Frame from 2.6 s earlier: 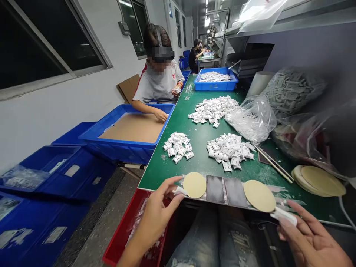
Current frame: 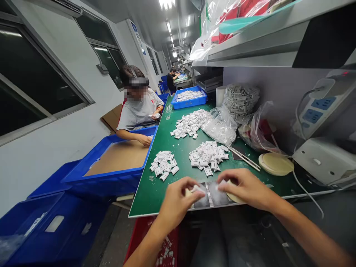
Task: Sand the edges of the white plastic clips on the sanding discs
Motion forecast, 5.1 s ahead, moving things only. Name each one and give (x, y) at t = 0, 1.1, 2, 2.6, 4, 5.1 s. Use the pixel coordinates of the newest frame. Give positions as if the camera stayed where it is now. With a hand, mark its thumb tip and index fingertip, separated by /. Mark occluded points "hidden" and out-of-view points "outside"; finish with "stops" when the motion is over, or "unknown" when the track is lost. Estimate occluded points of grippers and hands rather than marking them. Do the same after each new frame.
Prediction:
white plastic clip: (197, 191) (186, 185) (173, 181) (175, 171) (169, 176) (189, 172)
white plastic clip: (223, 185) (225, 185) (229, 177) (232, 173) (241, 173) (215, 176)
left hand: (196, 189)/(194, 187) (185, 179)/(184, 182) (179, 185)/(179, 185) (183, 178)/(182, 176) (175, 180)/(173, 178) (189, 163)/(192, 165)
right hand: (224, 179)/(221, 177) (223, 186)/(222, 183) (241, 173)/(237, 175) (229, 177)/(227, 176) (240, 175)/(237, 174) (217, 173)/(214, 169)

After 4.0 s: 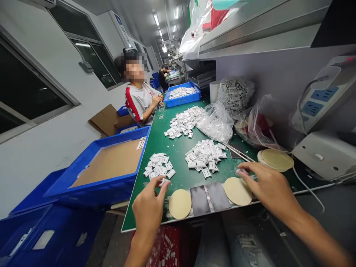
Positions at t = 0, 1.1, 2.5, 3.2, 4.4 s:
white plastic clip: (165, 182) (186, 176) hidden hidden hidden
white plastic clip: (241, 172) (214, 179) hidden hidden hidden
left hand: (171, 186)/(169, 183) (185, 167)/(189, 168) (188, 155)/(183, 145) (177, 145)/(174, 141) (194, 134)/(191, 131)
right hand: (240, 175)/(237, 174) (216, 176)/(213, 171) (203, 146)/(204, 140) (257, 174)/(252, 165) (263, 175)/(257, 169)

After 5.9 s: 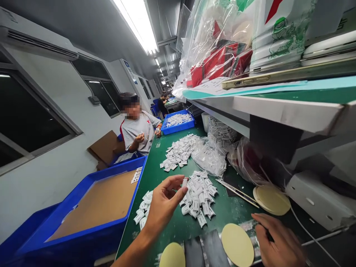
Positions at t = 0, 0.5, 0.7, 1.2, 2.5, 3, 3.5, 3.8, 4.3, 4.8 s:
white plastic clip: (185, 182) (174, 168) hidden hidden hidden hidden hidden hidden hidden hidden
white plastic clip: hidden hidden hidden hidden (197, 223) (214, 243) (235, 266) (243, 233) (232, 239) (234, 245)
white plastic clip: hidden hidden hidden hidden hidden (153, 181) (155, 181) (162, 216) (173, 249) (172, 263)
left hand: (187, 187)/(184, 178) (176, 167)/(175, 166) (172, 157)/(170, 156) (154, 179)/(155, 173) (161, 190)/(161, 185) (151, 177)/(155, 176) (157, 182)/(156, 180) (164, 215)/(167, 208) (169, 261)/(174, 259) outside
right hand: (258, 225)/(253, 216) (258, 228)/(253, 217) (258, 227)/(254, 217) (254, 223)/(249, 213) (192, 232)/(197, 217) unknown

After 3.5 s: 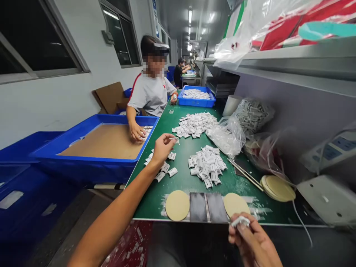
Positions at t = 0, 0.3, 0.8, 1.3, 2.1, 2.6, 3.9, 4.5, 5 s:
white plastic clip: (240, 222) (251, 203) (237, 205) (238, 209) (236, 213) (235, 216) (235, 207) (231, 216) (240, 216)
white plastic clip: (174, 139) (181, 167) (182, 195) (180, 203) (177, 209) (174, 209) (178, 200) (171, 208) (178, 208)
left hand: (177, 140)/(174, 138) (184, 167)/(186, 163) (178, 202)/(181, 202) (178, 205)/(180, 207) (174, 205)/(178, 207) (173, 203)/(176, 206) (175, 204)/(178, 205) (173, 208)/(175, 205) (174, 211)/(177, 211)
right hand: (237, 224)/(233, 219) (251, 207)/(247, 201) (248, 212)/(240, 212) (248, 213)/(242, 215) (245, 214)/(237, 211) (241, 211)/(235, 211) (241, 210)/(237, 208) (236, 220)/(230, 213) (247, 222)/(242, 222)

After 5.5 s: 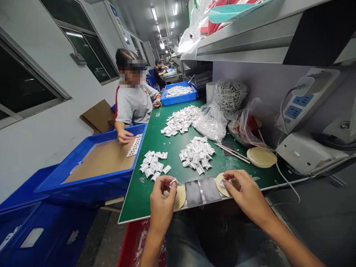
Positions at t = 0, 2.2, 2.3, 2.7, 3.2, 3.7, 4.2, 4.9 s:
white plastic clip: (224, 182) hidden hidden (238, 186) (235, 185) (233, 183) (230, 182) (210, 191)
white plastic clip: (173, 182) (182, 214) (180, 208) (159, 194) (172, 188) (171, 185) (171, 193) (192, 191)
left hand: (174, 183)/(173, 180) (171, 211)/(185, 204) (176, 207)/(181, 199) (163, 195)/(163, 188) (174, 186)/(174, 182) (176, 187)/(174, 185) (173, 185)/(173, 186) (192, 185)/(192, 183)

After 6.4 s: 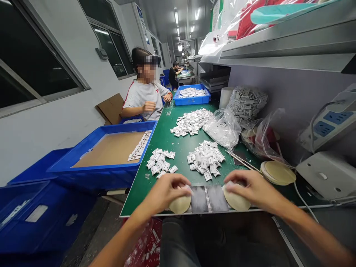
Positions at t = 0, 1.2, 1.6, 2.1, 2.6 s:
white plastic clip: hidden hidden hidden (157, 141) (157, 148)
white plastic clip: hidden hidden hidden (181, 148) (183, 163)
left hand: (189, 188)/(189, 186) (170, 155)/(173, 152) (168, 149)/(171, 149) (154, 138)/(155, 136) (156, 138)/(159, 139)
right hand: (228, 184)/(227, 183) (178, 159)/(176, 156) (173, 159)/(173, 154) (178, 154)/(180, 154) (188, 162)/(187, 165)

